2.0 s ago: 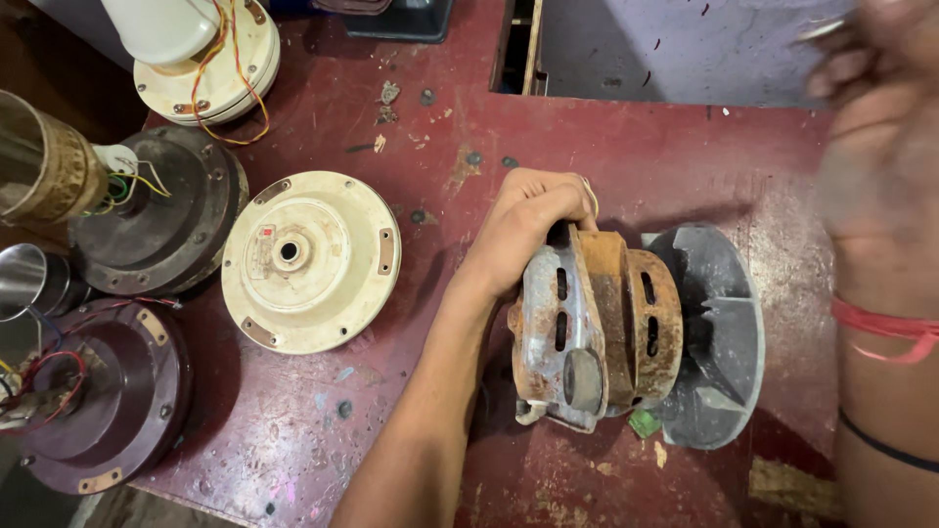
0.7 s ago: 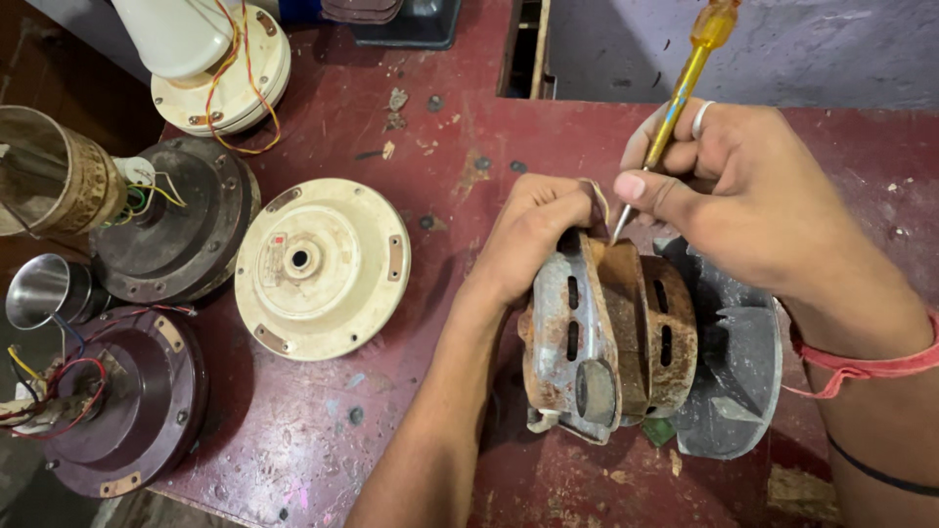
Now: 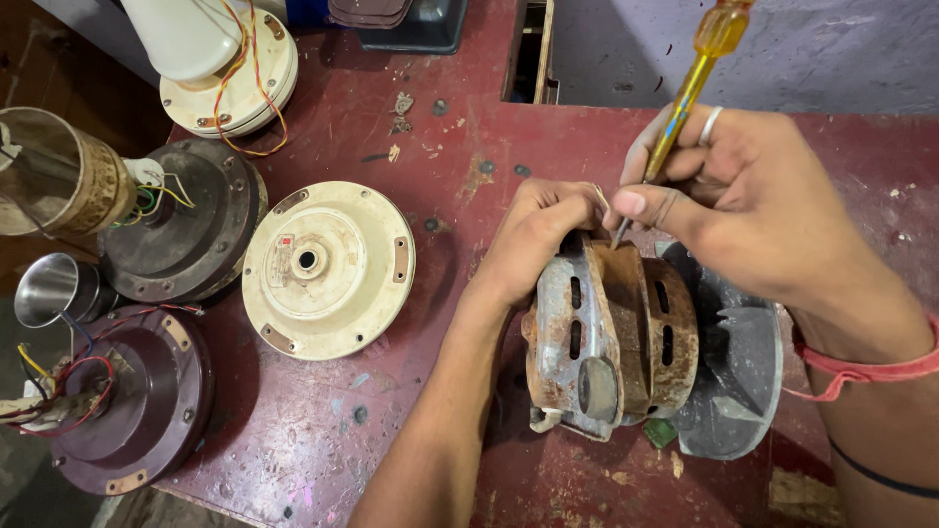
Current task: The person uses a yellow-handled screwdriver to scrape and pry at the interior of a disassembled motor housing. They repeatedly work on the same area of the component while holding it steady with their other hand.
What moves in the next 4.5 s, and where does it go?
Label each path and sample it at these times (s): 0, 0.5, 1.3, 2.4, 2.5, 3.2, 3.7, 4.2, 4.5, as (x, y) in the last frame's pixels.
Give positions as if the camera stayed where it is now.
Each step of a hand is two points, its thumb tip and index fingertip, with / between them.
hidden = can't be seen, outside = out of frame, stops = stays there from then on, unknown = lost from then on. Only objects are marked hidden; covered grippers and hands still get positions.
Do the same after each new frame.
yellow-handled screwdriver: (693, 88) (702, 97) (690, 107) (672, 83) (675, 89) (659, 93) (653, 98) (608, 128) (627, 106)
left hand: (591, 208)/(604, 235) (586, 206)/(591, 235) (583, 205)/(602, 232) (592, 204)/(588, 235) (589, 210)/(589, 235) (595, 208)/(581, 241) stops
right hand: (626, 199)/(627, 183) (619, 206)/(624, 190) (619, 210)/(621, 199) (622, 195)/(625, 180) (621, 189)/(624, 179) (618, 209)/(620, 190) (610, 221)/(615, 201) (602, 235)/(609, 220) (610, 221)/(607, 209)

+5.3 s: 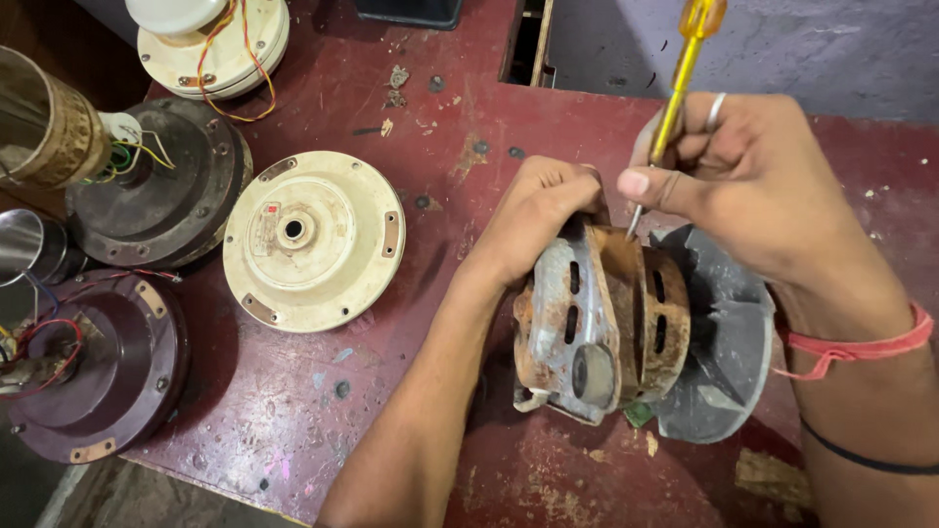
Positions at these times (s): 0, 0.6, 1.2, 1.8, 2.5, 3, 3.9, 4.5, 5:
yellow-handled screwdriver: (685, 67) (653, 91) (694, 76) (671, 97) (683, 87) (826, 51) (808, 63) (776, 63) (723, 67)
left hand: (594, 189)/(584, 225) (595, 188)/(583, 221) (592, 186)/(582, 222) (590, 191)/(585, 223) (591, 194)/(599, 222) (593, 199)/(597, 230) (596, 203)/(597, 230) (594, 201)/(601, 229) (580, 184)/(600, 200)
right hand: (623, 189)/(624, 181) (611, 200)/(610, 185) (611, 196)/(616, 180) (605, 210)/(604, 191) (612, 193)/(612, 176) (931, 61)/(844, 85) (752, 86)/(729, 80) (698, 132)/(688, 131) (684, 116)/(670, 145)

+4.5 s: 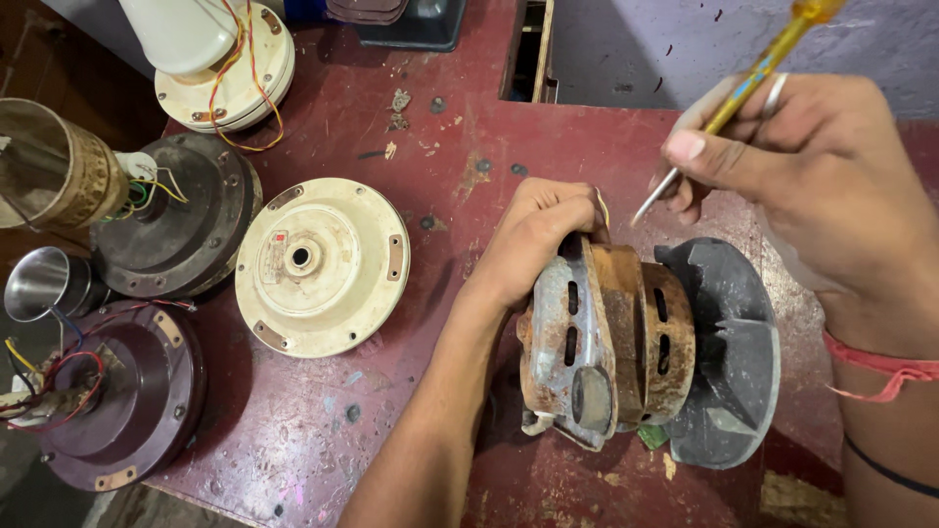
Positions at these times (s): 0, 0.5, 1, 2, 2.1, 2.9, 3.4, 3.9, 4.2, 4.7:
yellow-handled screwdriver: (757, 76) (708, 81) (702, 86) (730, 162) (747, 195) (740, 157) (727, 131) (681, 113) (665, 99) (663, 109)
rusty motor with grey fan: (646, 346) (636, 330) (620, 315) stops
left hand: (589, 216)/(599, 243) (576, 199)/(597, 214) (552, 190)/(580, 193) (569, 194)/(590, 207) (569, 194)/(591, 208) (556, 190)/(587, 207) (559, 191)/(590, 205) (559, 191)/(583, 210) stops
right hand: (684, 147)/(676, 145) (672, 130)/(661, 158) (649, 149)/(641, 164) (615, 249)/(620, 230) (614, 260)/(621, 244) (617, 218)/(624, 199) (623, 204)/(621, 196) (607, 197)/(617, 193) (590, 197)/(597, 192) (603, 202)/(593, 202)

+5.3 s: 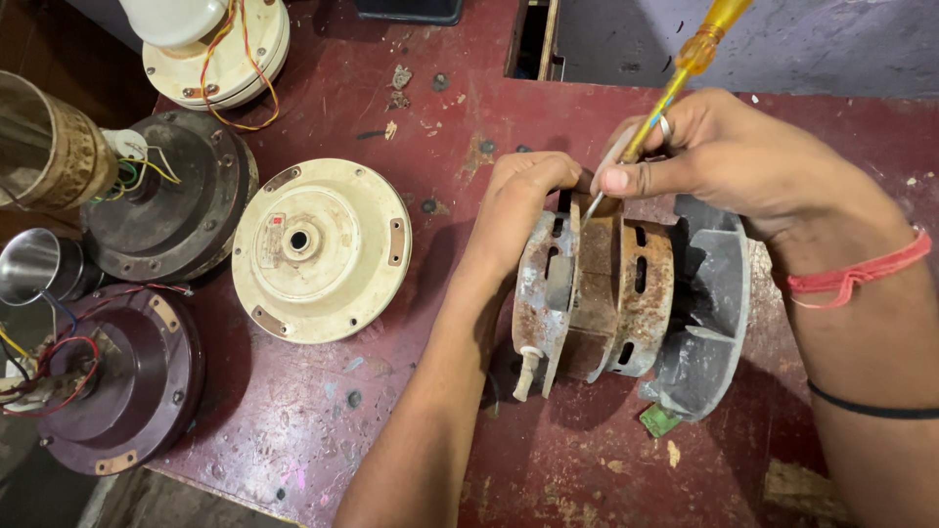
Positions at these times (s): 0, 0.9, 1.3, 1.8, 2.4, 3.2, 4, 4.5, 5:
yellow-handled screwdriver: (672, 91) (688, 88) (684, 99) (682, 109) (682, 88) (675, 73) (675, 78) (676, 83) (674, 86)
left hand: (564, 170)/(586, 194) (566, 169)/(586, 196) (566, 167)/(578, 197) (566, 170)/(591, 192) (566, 175)/(587, 195) (567, 169)/(565, 202) (569, 174)/(567, 205) (571, 196)/(601, 196) (571, 189)/(595, 204)
right hand: (613, 190)/(602, 188) (599, 199)/(599, 203) (598, 211)/(598, 210) (600, 225)/(599, 225) (605, 207)/(599, 207) (608, 186)/(605, 193) (600, 190)/(598, 194) (606, 196)/(609, 202) (604, 198)/(606, 202)

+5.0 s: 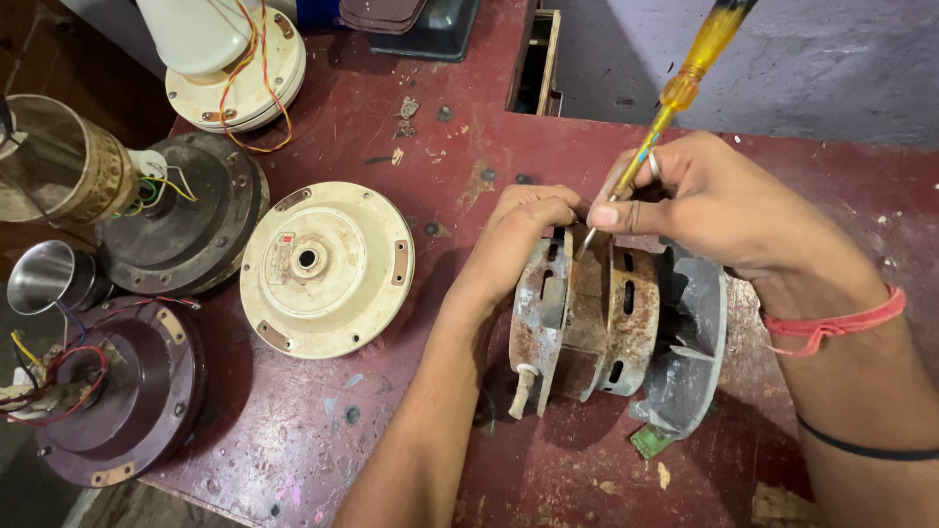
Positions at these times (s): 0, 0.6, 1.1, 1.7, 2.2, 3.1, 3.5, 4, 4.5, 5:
yellow-handled screwdriver: (660, 123) (665, 126) (659, 131) (664, 131) (662, 133) (672, 133) (672, 146) (661, 119) stops
left hand: (567, 214)/(589, 228) (571, 217)/(587, 237) (570, 213)/(575, 239) (567, 218)/(589, 232) (567, 215)/(587, 232) (570, 217)/(593, 232) (567, 219)/(595, 226) (572, 210)/(571, 235) (575, 209)/(580, 230) (572, 211)/(563, 235)
right hand: (597, 224)/(599, 228) (590, 233)/(589, 235) (595, 238)/(596, 235) (593, 239)/(592, 237) (590, 240)/(595, 241) (594, 237)/(592, 236) (586, 243)/(591, 242) (595, 224)/(596, 224) (597, 213)/(602, 224) (602, 213)/(596, 216)

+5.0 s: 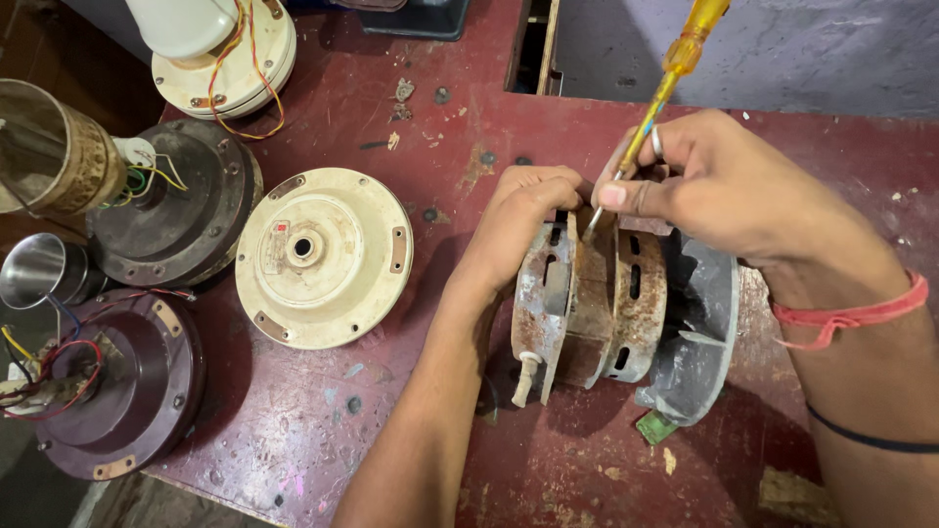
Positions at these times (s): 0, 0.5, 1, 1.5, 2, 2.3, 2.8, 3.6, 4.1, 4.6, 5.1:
yellow-handled screwdriver: (663, 92) (660, 90) (662, 87) (650, 90) (658, 87) (666, 96) (671, 92) (665, 92) (679, 107) (674, 113) (689, 118)
left hand: (571, 195)/(562, 220) (567, 202)/(571, 223) (567, 197)/(554, 221) (566, 200)/(558, 222) (564, 199)/(577, 222) (564, 196)/(584, 219) (567, 195)/(589, 218) (564, 197)/(584, 218) (560, 197)/(587, 212) (563, 199)/(571, 225) (564, 194)/(572, 221)
right hand: (602, 197)/(596, 200) (602, 192)/(599, 205) (599, 193)/(589, 196) (598, 193)/(585, 195) (601, 195)/(582, 200) (598, 206)/(581, 210) (602, 205)/(587, 205) (598, 211)/(588, 214) (602, 218)/(584, 213) (599, 221)/(588, 220) (602, 217)/(587, 212)

